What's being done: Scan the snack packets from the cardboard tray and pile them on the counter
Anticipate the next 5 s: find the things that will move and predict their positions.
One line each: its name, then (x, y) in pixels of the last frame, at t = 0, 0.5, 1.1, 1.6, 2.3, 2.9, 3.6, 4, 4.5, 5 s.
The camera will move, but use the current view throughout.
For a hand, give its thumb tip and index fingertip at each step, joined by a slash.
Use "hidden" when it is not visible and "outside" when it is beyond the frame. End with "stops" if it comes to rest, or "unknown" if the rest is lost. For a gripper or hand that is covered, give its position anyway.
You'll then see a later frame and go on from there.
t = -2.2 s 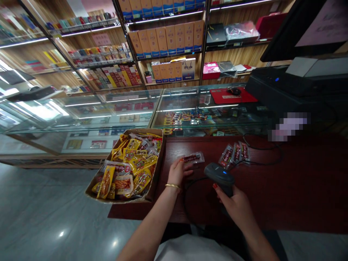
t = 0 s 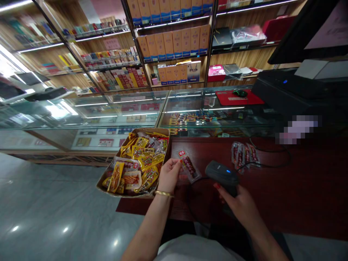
black handheld barcode scanner: (223, 176) (220, 178) (222, 176) (221, 175) (221, 175) (223, 175) (248, 181) (254, 181) (230, 174) (225, 175)
clear packet of dark red snack: (189, 166) (184, 161) (188, 163) (189, 163) (188, 162) (190, 162) (226, 150) (241, 151) (236, 155) (236, 155)
left hand: (184, 160)/(180, 164) (180, 159)/(175, 162) (183, 167)/(182, 168) (186, 169)/(183, 169) (186, 168)/(184, 168) (186, 167)/(184, 167) (227, 145)/(226, 147) (248, 146)/(247, 147) (173, 163)/(175, 158) (161, 138)/(162, 138)
right hand: (217, 186)/(217, 188) (216, 188)/(217, 191) (214, 181)/(213, 187) (215, 180)/(214, 188) (216, 181)/(214, 187) (216, 181)/(214, 186) (240, 186)/(235, 186) (243, 186)/(239, 187) (225, 182)/(220, 180) (220, 183)/(216, 185)

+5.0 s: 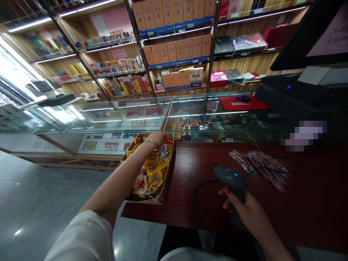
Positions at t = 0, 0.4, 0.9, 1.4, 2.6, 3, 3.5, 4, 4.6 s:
black handheld barcode scanner: (231, 181) (230, 181) (228, 181) (231, 181) (220, 195) (232, 191) (249, 194) (229, 190) (228, 189)
red-edged snack packet: hidden hidden (165, 141) (186, 163) (189, 178) (201, 164) (247, 161) stops
left hand: (166, 142)/(166, 142) (168, 148)/(169, 144) (160, 142)/(159, 144) (175, 163)/(179, 163) (184, 173)/(185, 178) (197, 162)/(198, 162) (235, 163)/(236, 160) (155, 148)/(157, 144) (157, 145)/(151, 146)
right hand: (226, 189)/(222, 191) (226, 191)/(222, 195) (224, 190)/(220, 194) (225, 192)/(222, 195) (221, 203)/(217, 196) (229, 201)/(227, 198) (242, 202)/(241, 203) (227, 199)/(225, 200) (225, 199)/(223, 201)

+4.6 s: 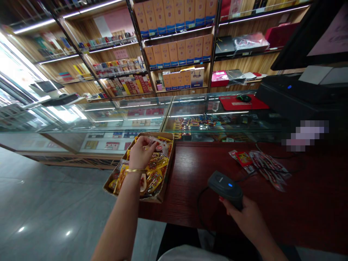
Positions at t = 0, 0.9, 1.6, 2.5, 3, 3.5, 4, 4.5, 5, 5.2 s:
black handheld barcode scanner: (227, 189) (223, 187) (218, 188) (219, 190) (239, 192) (252, 194) (230, 190) stops
clear packet of dark red snack: (155, 144) (189, 162) (191, 162) (193, 164) (221, 158) (231, 158) (242, 158) stops
clear packet of dark red snack: hidden hidden hidden hidden hidden hidden (160, 147) (165, 148) (186, 168) (190, 164)
left hand: (157, 144)/(151, 145) (177, 164)/(179, 160) (184, 170)/(183, 165) (186, 170)/(185, 166) (214, 161)/(212, 158) unknown
right hand: (223, 199)/(222, 201) (220, 197)/(218, 199) (214, 196)/(213, 199) (215, 198)/(215, 202) (230, 198)/(230, 204) (240, 199)/(239, 207) (223, 198)/(222, 203) stops

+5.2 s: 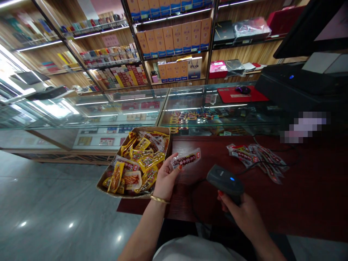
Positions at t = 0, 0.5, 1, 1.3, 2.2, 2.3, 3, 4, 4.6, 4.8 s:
black handheld barcode scanner: (226, 183) (217, 185) (216, 186) (216, 186) (255, 189) (261, 192) (223, 183) (226, 181) (225, 182) (222, 183)
clear packet of dark red snack: (186, 159) (185, 162) (184, 160) (185, 160) (246, 148) (251, 149) hidden hidden hidden hidden
clear packet of dark red snack: hidden hidden hidden hidden hidden hidden hidden (175, 161) (171, 172) (179, 172)
left hand: (182, 166)/(177, 155) (178, 165)/(182, 159) (178, 166)/(181, 158) (179, 166)/(181, 158) (247, 152)/(251, 146) (253, 155)/(257, 147) (156, 144)/(159, 143) (174, 161)/(178, 161) (184, 176)/(179, 170) (185, 179)/(183, 173)
right hand: (218, 193)/(219, 198) (213, 194)/(213, 199) (212, 195)/(212, 201) (213, 196)/(213, 202) (246, 196)/(241, 201) (248, 197)/(244, 204) (216, 193)/(217, 198) (218, 191)/(219, 197) (218, 192)/(218, 197) (216, 194)/(217, 197)

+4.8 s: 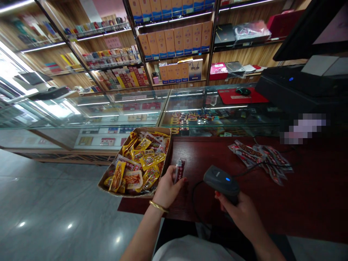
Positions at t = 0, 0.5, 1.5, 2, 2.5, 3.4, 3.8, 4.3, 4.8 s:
black handheld barcode scanner: (222, 183) (219, 187) (228, 187) (257, 193) (254, 192) (232, 183) (228, 182) stops
clear packet of dark red snack: (179, 172) (189, 175) (225, 156) (239, 149) (248, 156) stops
clear packet of dark red snack: hidden hidden hidden hidden hidden hidden (154, 145) (154, 154) (156, 158)
left hand: (186, 179)/(183, 173) (182, 184)/(191, 177) unknown
right hand: (217, 193)/(217, 197) (216, 197)/(212, 192) (224, 196)/(222, 198) (248, 202)/(245, 206) (246, 202)/(244, 206) (225, 194)/(224, 196) (221, 194)/(221, 198) stops

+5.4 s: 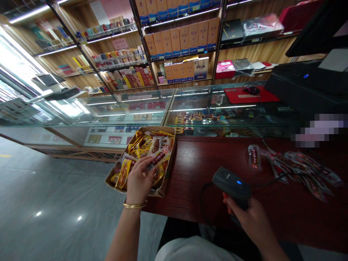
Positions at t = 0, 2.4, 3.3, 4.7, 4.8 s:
black handheld barcode scanner: (233, 186) (276, 203) (239, 189) stops
clear packet of dark red snack: (158, 159) (262, 149) stops
clear packet of dark red snack: (156, 145) (156, 145) (153, 137) (194, 168) (196, 168)
left hand: (155, 168)/(155, 160) (269, 164)/(277, 157) (152, 140)/(153, 140) (195, 174)/(190, 168) (195, 172)/(192, 167)
right hand: (225, 197)/(225, 201) (257, 208)/(254, 209) (230, 199)/(230, 202) stops

